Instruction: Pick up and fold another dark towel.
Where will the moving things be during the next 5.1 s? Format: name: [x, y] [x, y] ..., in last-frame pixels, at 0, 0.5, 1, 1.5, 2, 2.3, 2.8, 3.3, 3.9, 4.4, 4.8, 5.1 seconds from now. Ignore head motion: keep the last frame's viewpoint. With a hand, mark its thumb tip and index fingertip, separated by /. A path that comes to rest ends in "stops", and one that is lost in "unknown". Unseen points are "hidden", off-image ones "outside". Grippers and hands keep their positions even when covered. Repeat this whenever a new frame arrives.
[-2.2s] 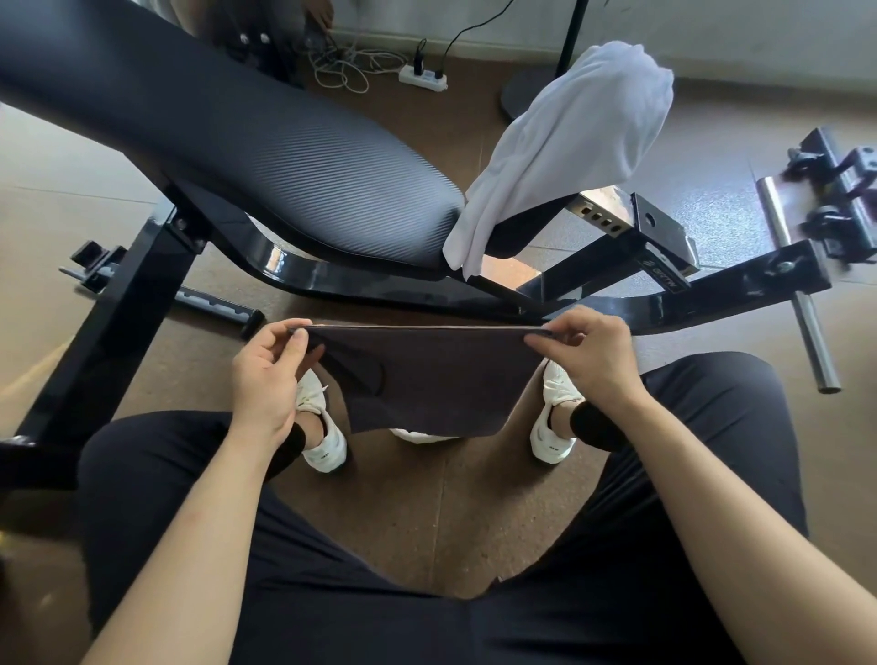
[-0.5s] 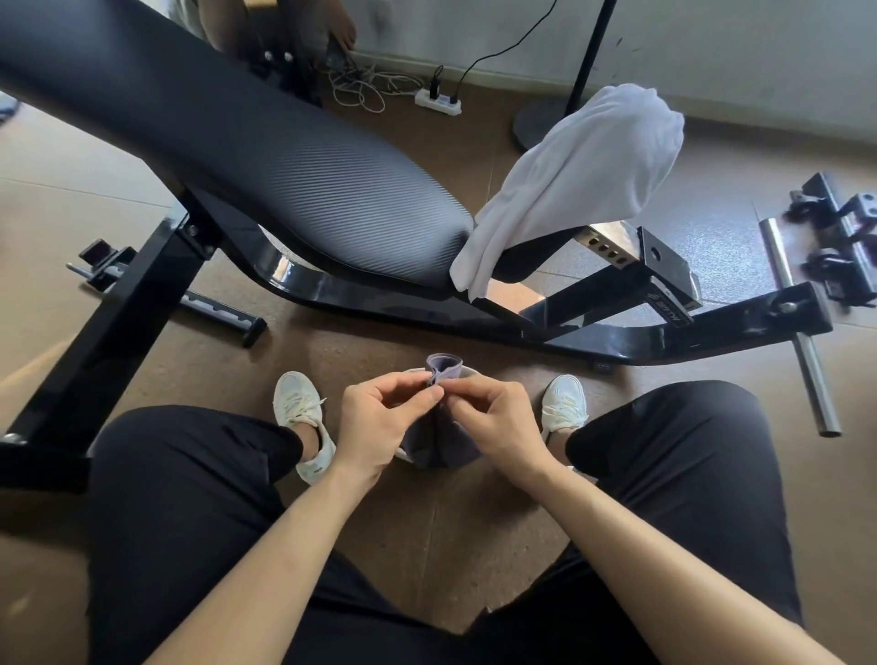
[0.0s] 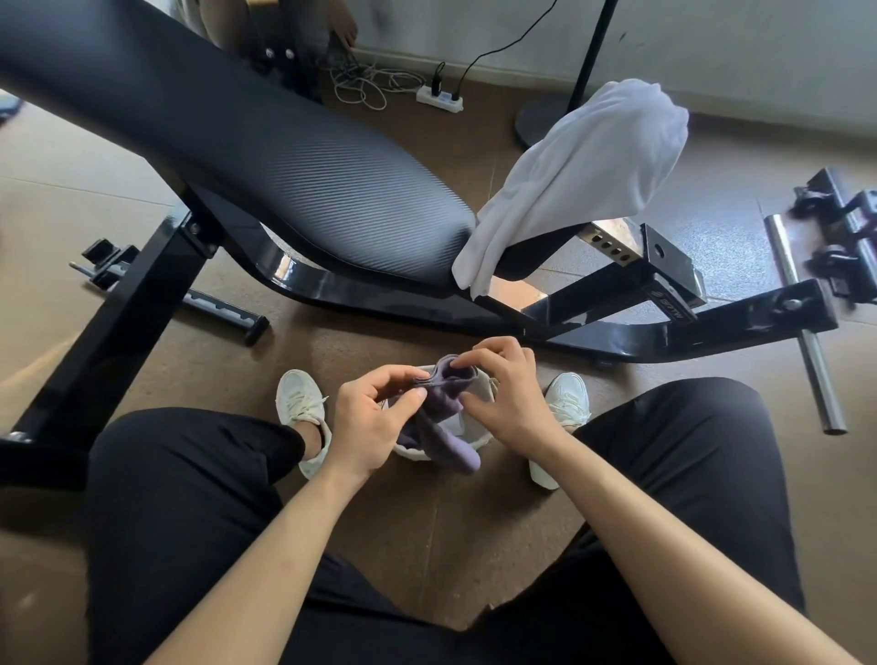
dark purple towel: [441, 414] [420, 415] [435, 407] [456, 413] [437, 416] [400, 392] [406, 385] [432, 394] [454, 403] [454, 409] [450, 398] [456, 403]
left hand: [418, 391]/[425, 374] [371, 379]/[381, 368] [375, 378]/[382, 368] [443, 420]/[440, 376] [426, 362]/[434, 353] [325, 318]/[336, 319] [289, 333]/[296, 334] [338, 356]/[337, 354] [445, 400]/[443, 380] [445, 397]/[440, 373] [448, 405]/[450, 373] [428, 397]/[433, 371]
right hand: [460, 390]/[453, 366] [474, 402]/[466, 392] [483, 376]/[484, 370] [460, 389]/[458, 380] [460, 415]/[460, 405] [476, 426]/[478, 421] [514, 379]/[512, 380] [523, 358]/[519, 359] [467, 388]/[465, 369] [467, 383]/[461, 367] [448, 393]/[452, 367] [475, 385]/[471, 370]

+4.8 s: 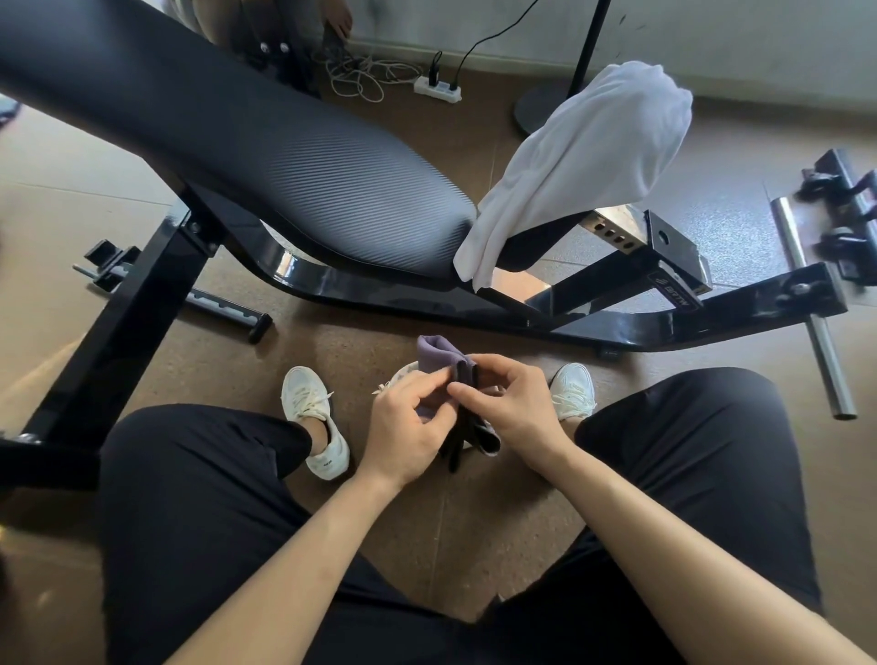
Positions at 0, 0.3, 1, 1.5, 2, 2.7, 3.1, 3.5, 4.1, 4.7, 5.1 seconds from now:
dark purple towel: [454, 391] [460, 395] [453, 405] [446, 424] [491, 371] [492, 375] [490, 368] [479, 376] [466, 405] [451, 397] [462, 386]
left hand: [452, 398]/[453, 366] [432, 391]/[437, 364] [420, 388]/[419, 366] [432, 369]/[433, 358] [431, 407]/[433, 357] [417, 378]/[423, 364] [407, 361]/[418, 360] [432, 400]/[420, 358] [447, 385]/[438, 361] [435, 376]/[420, 355] [463, 411]/[453, 376]
right hand: [452, 386]/[455, 360] [479, 378]/[475, 362] [504, 383]/[492, 361] [477, 418]/[442, 380] [533, 359]/[515, 319] [539, 360]/[524, 322] [539, 357]/[524, 318] [528, 364]/[514, 318] [501, 385]/[485, 354] [484, 395]/[466, 360] [486, 384]/[470, 356]

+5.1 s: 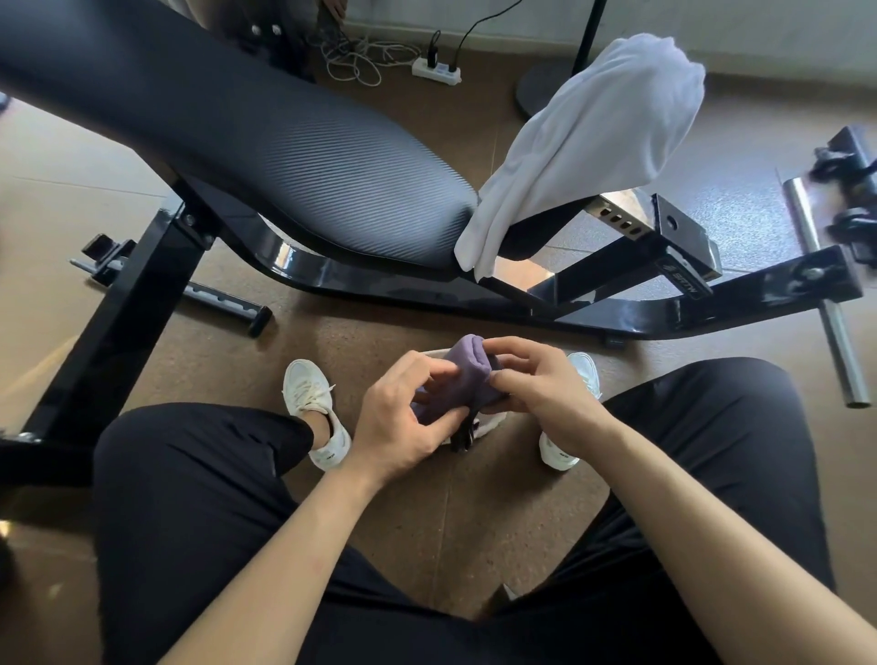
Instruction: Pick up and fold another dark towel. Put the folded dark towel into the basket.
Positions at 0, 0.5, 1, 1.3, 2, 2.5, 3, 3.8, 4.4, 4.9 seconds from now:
dark purple towel: [463, 381] [457, 389] [472, 371] [455, 370] [435, 342] [436, 360] [452, 387] [481, 386] stops
left hand: [465, 407]/[454, 371] [457, 391]/[445, 345] [461, 399]/[446, 365] [422, 361]/[403, 341] [449, 364]/[382, 308] [448, 372]/[426, 323] [460, 398]/[450, 362] [486, 398]/[480, 369] [479, 410]/[469, 370] [477, 409]/[467, 373]
right hand: [488, 379]/[472, 351] [485, 391]/[482, 354] [528, 357]/[525, 314] [510, 385]/[497, 316] [459, 389]/[464, 366] [451, 401]/[461, 386] [501, 386]/[503, 365] [501, 388]/[494, 360] stops

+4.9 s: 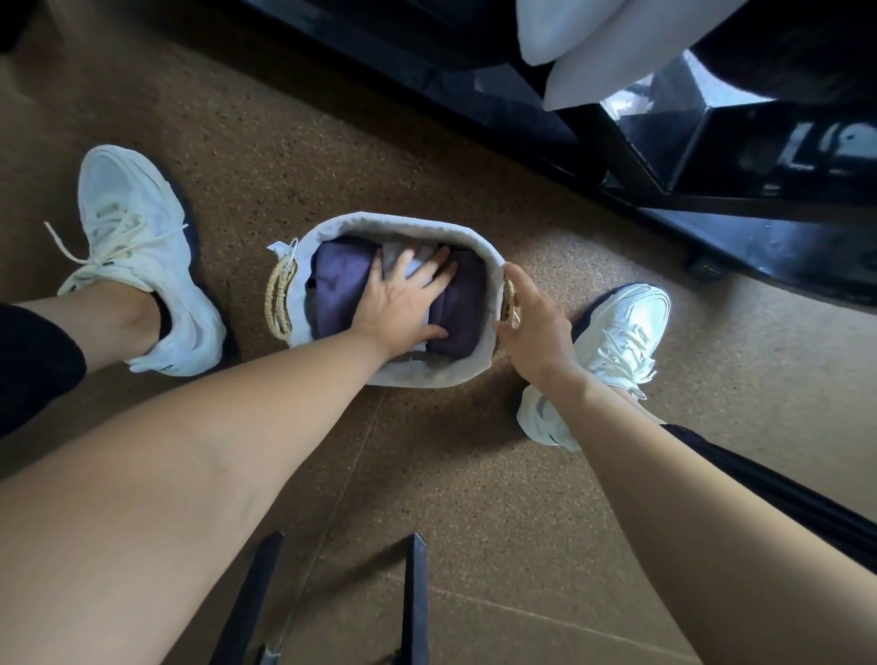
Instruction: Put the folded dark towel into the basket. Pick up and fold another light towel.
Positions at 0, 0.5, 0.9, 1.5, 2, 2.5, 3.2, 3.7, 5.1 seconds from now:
light lavender towel: [623, 34] [623, 34] [623, 34] outside outside outside outside outside [400, 366]
left hand: [447, 332]/[449, 263] [392, 339]/[402, 312] [408, 312]/[421, 281] unknown
right hand: [499, 322]/[509, 264] [510, 317]/[508, 291] [705, 284]/[687, 239] unknown

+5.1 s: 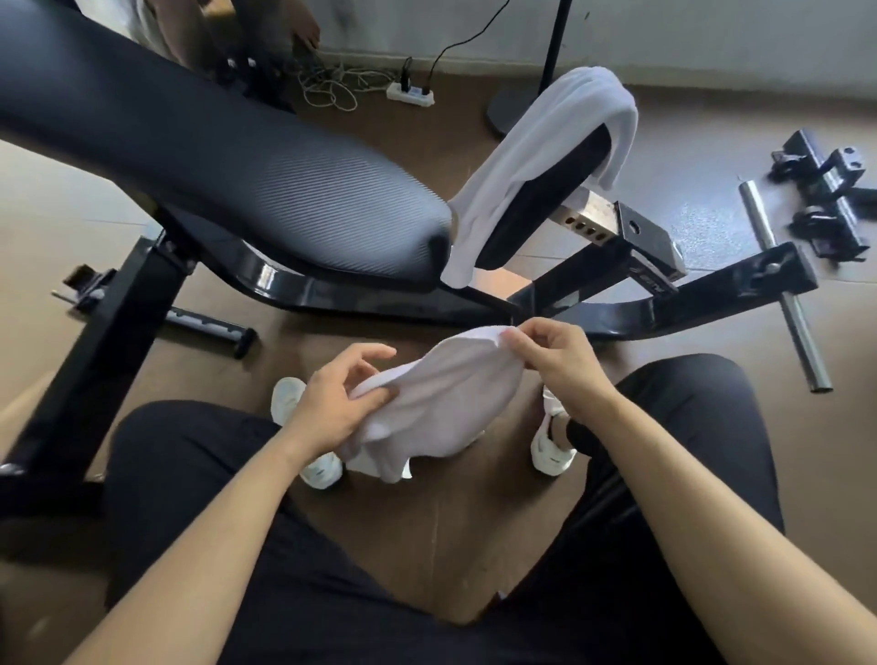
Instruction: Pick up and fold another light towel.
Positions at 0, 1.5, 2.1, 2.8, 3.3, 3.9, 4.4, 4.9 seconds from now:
light lavender towel: [436, 398] [456, 388] [469, 383] [445, 429] [460, 375] [427, 421] [437, 430] [424, 413]
left hand: [394, 388]/[396, 358] [385, 391]/[382, 408] [393, 385]/[402, 381] [405, 412]/[404, 418] [370, 358]/[374, 352] [422, 375]/[425, 369] [436, 390]/[440, 374] [408, 364]/[419, 363]
right hand: [504, 327]/[503, 347] [537, 305]/[536, 312] [530, 335]/[531, 319] [497, 350]/[501, 354] [521, 333]/[514, 333] [451, 382]/[442, 375] [437, 382]/[450, 384] [432, 391]/[438, 390]

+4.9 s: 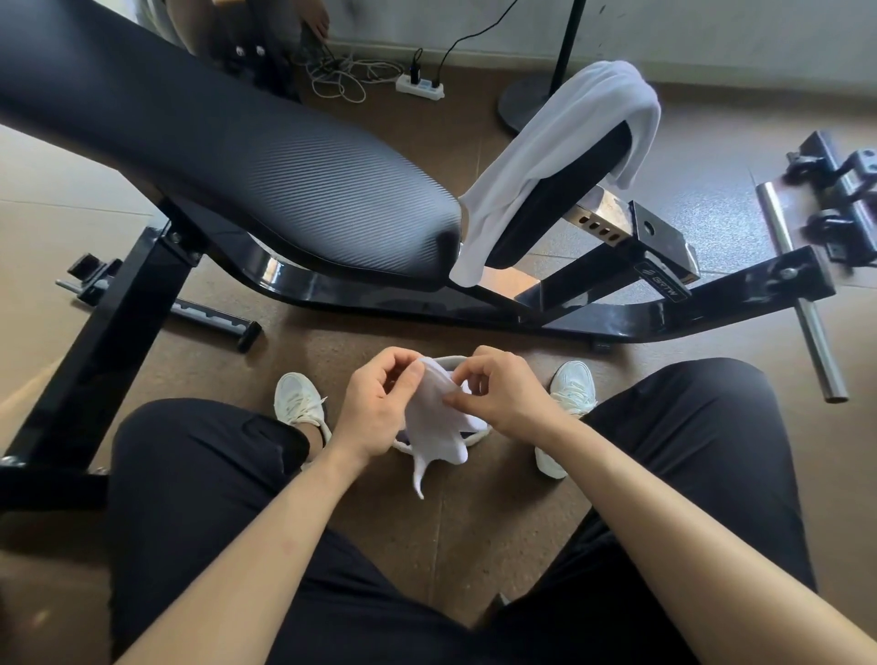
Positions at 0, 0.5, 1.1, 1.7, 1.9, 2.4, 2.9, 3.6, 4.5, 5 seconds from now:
light lavender towel: [433, 415] [411, 404] [399, 391] [433, 374] [426, 393] [442, 375] [449, 401] [445, 402] [425, 393] [426, 384]
left hand: [418, 365]/[429, 364] [345, 345]/[354, 341] [286, 342]/[293, 337] [324, 347]/[329, 339] [337, 365]/[342, 362] [347, 353]/[351, 350] [410, 369]/[414, 363] [432, 368]/[435, 358] [398, 365]/[402, 352] [375, 357]/[387, 342]
right hand: [442, 393]/[447, 391] [473, 438]/[483, 440] [506, 387]/[511, 384] [544, 333]/[542, 326] [537, 372]/[533, 371] [534, 339]/[536, 345] [484, 359]/[479, 359] [446, 376]/[442, 368] [467, 382]/[471, 380] [465, 363]/[460, 337]

